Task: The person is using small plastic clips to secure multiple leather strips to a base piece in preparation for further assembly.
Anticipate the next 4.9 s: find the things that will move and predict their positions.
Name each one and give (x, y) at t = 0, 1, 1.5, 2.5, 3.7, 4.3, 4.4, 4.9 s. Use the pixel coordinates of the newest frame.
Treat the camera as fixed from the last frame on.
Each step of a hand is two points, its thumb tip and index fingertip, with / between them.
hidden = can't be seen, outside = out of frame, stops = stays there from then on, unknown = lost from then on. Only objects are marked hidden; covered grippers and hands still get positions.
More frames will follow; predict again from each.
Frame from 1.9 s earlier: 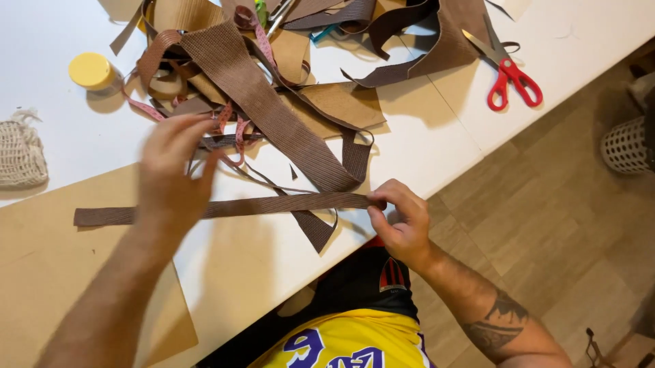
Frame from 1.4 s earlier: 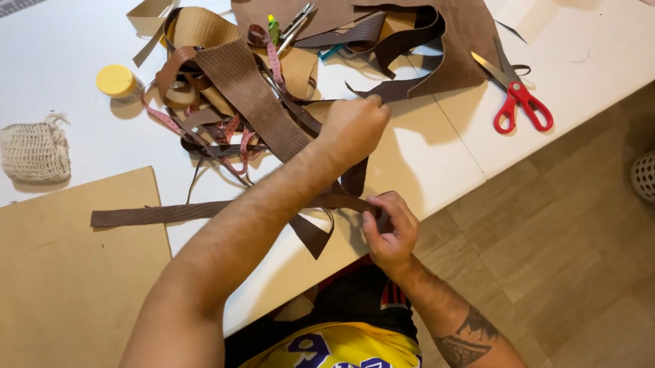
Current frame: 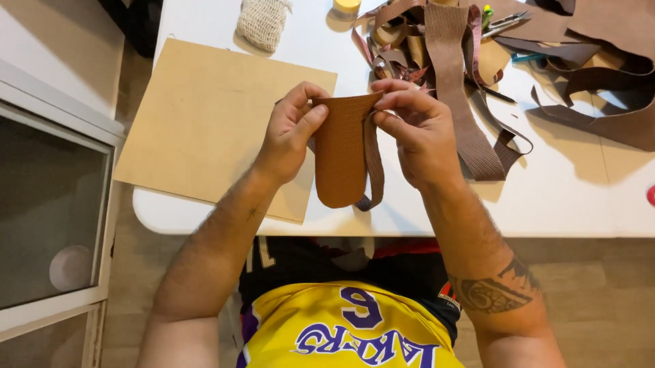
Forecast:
long dark brown leather strip: (376, 184) (368, 194) (359, 205) (370, 210) (358, 203) (375, 196) (372, 210) (339, 209)
rounded tan leather base piece: (341, 151) (337, 165) (335, 179) (339, 175) (345, 164) (331, 187) (326, 193) (266, 92)
left hand: (319, 109)/(325, 106) (353, 120)/(353, 121) (360, 129)/(362, 130) (357, 139)/(362, 136) (360, 150)/(363, 121) (333, 147)/(329, 150) (331, 145)/(327, 147) (273, 92)/(271, 94)
right hand: (367, 115)/(373, 108) (366, 129)/(375, 122) (355, 141)/(369, 134) (380, 145)/(375, 136) (356, 169)/(365, 147) (376, 156)/(389, 169) (374, 165)/(397, 179) (386, 291)/(383, 305)

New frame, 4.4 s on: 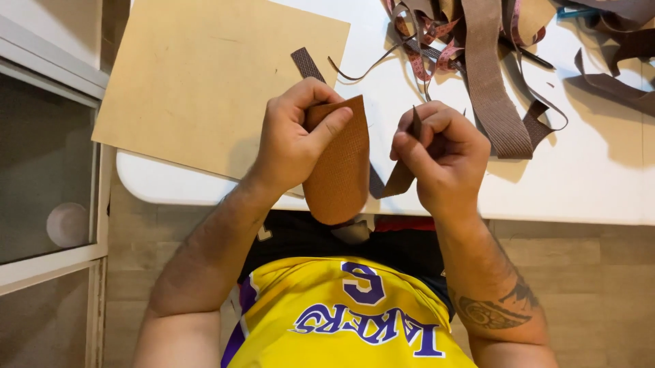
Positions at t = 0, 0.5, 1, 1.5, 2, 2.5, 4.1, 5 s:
long dark brown leather strip: (391, 186) (358, 188) (375, 170) (370, 129) (357, 122) (356, 130) (333, 133) (324, 148)
rounded tan leather base piece: (339, 164) (272, 30) (349, 108) (335, 76) (321, 87) (322, 88) (295, 109) (294, 134)
left hand: (348, 106)/(343, 108) (281, 31)/(279, 34) (375, 51)/(380, 34) (358, 25)/(365, 26) (337, 35)/(344, 36) (341, 46)/(343, 47) (307, 52)/(307, 53) (316, 77)/(315, 79)
right hand: (398, 133)/(425, 152) (414, 295)/(403, 301) (389, 80)/(403, 84) (351, 50)/(374, 48) (350, 79)/(357, 75) (348, 77)/(356, 73) unknown

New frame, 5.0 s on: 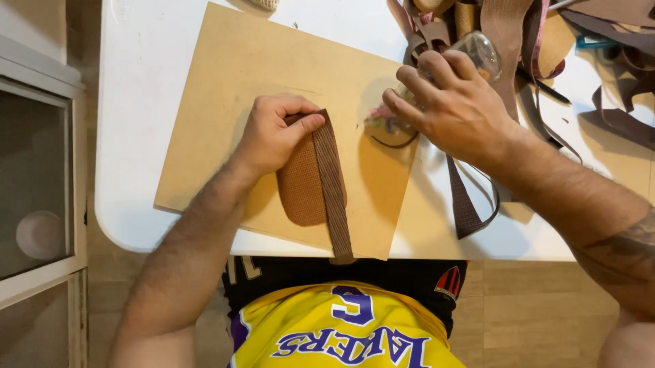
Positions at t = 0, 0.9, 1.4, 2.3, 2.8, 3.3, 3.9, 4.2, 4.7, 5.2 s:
long dark brown leather strip: (334, 194) (335, 193) (336, 193) (344, 182) (347, 178) (362, 171) (364, 173) (366, 175) (364, 178) (345, 154)
rounded tan leather base piece: (301, 179) (303, 179) (303, 178) (307, 162) (305, 146) (323, 132) (329, 131) (332, 136) (335, 131) (308, 97)
clear glass jar: (466, 66) (451, 39) (432, 27) outside stops
bunch of colorful plastic clips: (394, 118) (410, 123) stops
clear plastic clip: hidden hidden hidden hidden hidden (420, 70) (405, 57) (407, 56) (390, 67) (364, 23)
left hand: (324, 119)/(323, 120) (326, 119)/(326, 119) (327, 119)/(327, 120) (342, 97)/(342, 94) (351, 79)/(353, 77) (388, 59)/(388, 64) (395, 70)/(381, 70) (388, 63)/(382, 64) (374, 90)/(395, 35) (353, 49)/(357, 14)
right hand: (433, 135)/(384, 94) (426, 83)/(443, 1) (401, 51)/outside (414, 22)/outside (367, 99)/(376, 95) (424, 67)/(436, 51) (413, 67)/(448, 45) (373, 104)/(388, 91) (376, 102)/(386, 103) (368, 109)/(369, 92)

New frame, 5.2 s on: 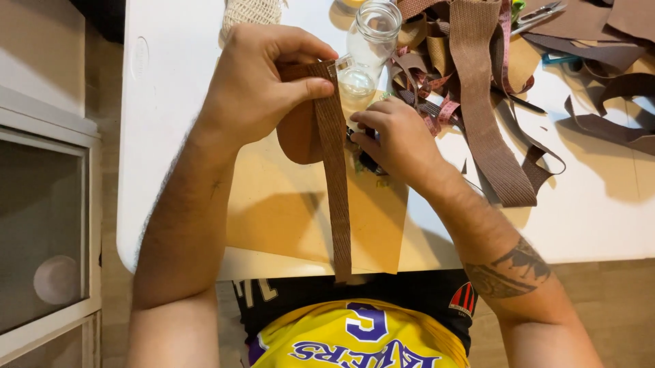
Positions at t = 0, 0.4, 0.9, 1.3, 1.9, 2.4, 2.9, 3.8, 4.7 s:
long dark brown leather strip: (336, 174) (320, 172) (332, 172) (344, 172) (352, 173) (365, 172) (381, 183) (347, 182) (351, 187)
rounded tan leather base piece: (299, 128) (280, 126) (295, 123) (312, 122) (317, 131) (320, 121) (344, 156) (334, 144) (332, 149)
clear plastic clip: (341, 64) (318, 55) (333, 61) (349, 68) (358, 65) (334, 52) hidden hidden hidden
yellow plastic clip: hidden hidden (363, 95) (377, 98) (363, 92) (345, 82) hidden hidden hidden
green plastic clip: hidden hidden hidden hidden hidden hidden hidden (368, 109) (339, 136)
left hand: (333, 86)/(334, 58) (308, 76)/(310, 47) (326, 83)/(326, 51) (344, 93)/(338, 55) (356, 94)/(341, 66) (326, 85)/(327, 30) (345, 129)/(344, 110) (323, 123)/(316, 133) (331, 127)/(319, 130)
right hand: (356, 133)/(356, 119) (328, 113)/(329, 107) (363, 97)/(368, 91) (384, 98)/(414, 89) (369, 94)/(399, 87) (349, 120)/(356, 119) (353, 129)/(357, 129) (372, 105)/(365, 102) (347, 128)/(378, 138)

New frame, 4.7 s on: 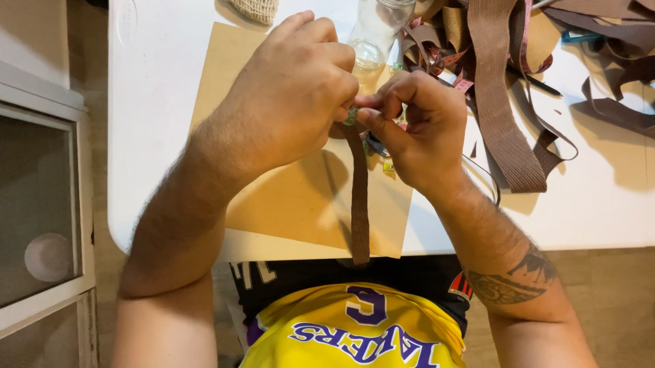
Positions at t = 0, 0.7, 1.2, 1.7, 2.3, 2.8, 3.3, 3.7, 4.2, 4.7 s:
long dark brown leather strip: (359, 172) (387, 206) (398, 214) (378, 176) (380, 183) (373, 185) (392, 208) (396, 175) (372, 173) (372, 170)
rounded tan leather base piece: (340, 131) (345, 160) (355, 158) (348, 140) (350, 141) (343, 140) (349, 159) (339, 144) (334, 138) (336, 136)
green plastic clip: (397, 67) (397, 67) (397, 67) (392, 72) (359, 122) (350, 118) (346, 118) hidden hidden hidden
left hand: (340, 107)/(327, 109) (342, 130)/(351, 99) (350, 130)/(340, 136) (333, 118)/(330, 132) (339, 116)/(329, 130) (333, 116)/(328, 123) (346, 142)/(362, 101) (340, 121)/(333, 122) (330, 116)/(321, 119) (331, 123)/(326, 123)
right hand: (359, 107)/(393, 120) (349, 132)/(359, 134) (369, 144)/(376, 140) (404, 70)/(389, 62) (363, 119)/(392, 113) (358, 118)/(381, 109) (355, 133)/(364, 136) (399, 108)/(395, 111) (397, 98)/(394, 88) (362, 118)/(388, 109)

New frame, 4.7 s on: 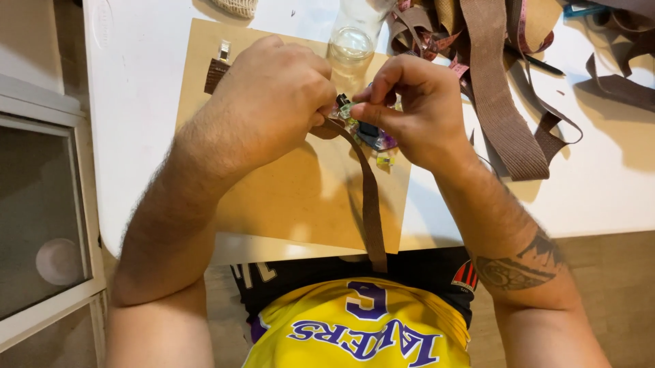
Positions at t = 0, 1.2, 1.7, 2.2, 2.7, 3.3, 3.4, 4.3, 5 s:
long dark brown leather strip: (364, 164) (394, 200) (413, 220) (404, 210) (412, 163) (386, 149) (384, 148) (396, 183) (408, 185)
rounded tan leather base piece: (325, 130) (338, 130) (371, 130) (341, 126) (362, 133) (334, 128) (333, 125) (337, 125) (360, 105)
clear plastic clip: (224, 50) (208, 89) (222, 93) (240, 66) (260, 36) (239, 26) (237, 21) (253, 17) (256, 44)
yellow plastic clip: hidden hidden hidden hidden hidden hidden hidden (266, 24) (270, 41)
clear plastic clip: (347, 111) (337, 101) (352, 110) (355, 112) hidden hidden hidden hidden hidden
blue plastic clip: hidden hidden hidden hidden hidden hidden hidden (364, 113) (380, 75)
left hand: (320, 116)/(314, 117) (342, 118)/(332, 103) (367, 120)/(359, 115) (371, 126)/(368, 121) (363, 111)/(349, 117) (337, 99)/(322, 107) (336, 100)/(323, 106) (354, 113)/(339, 115) (357, 96)/(356, 85)
right hand: (350, 110)/(376, 99) (363, 115)/(368, 117) (386, 121)/(392, 131) (390, 124)/(413, 148) (418, 80)/(411, 80) (371, 90)/(355, 88) (374, 87)/(353, 79) (354, 130)/(371, 102) (387, 90)/(397, 97)

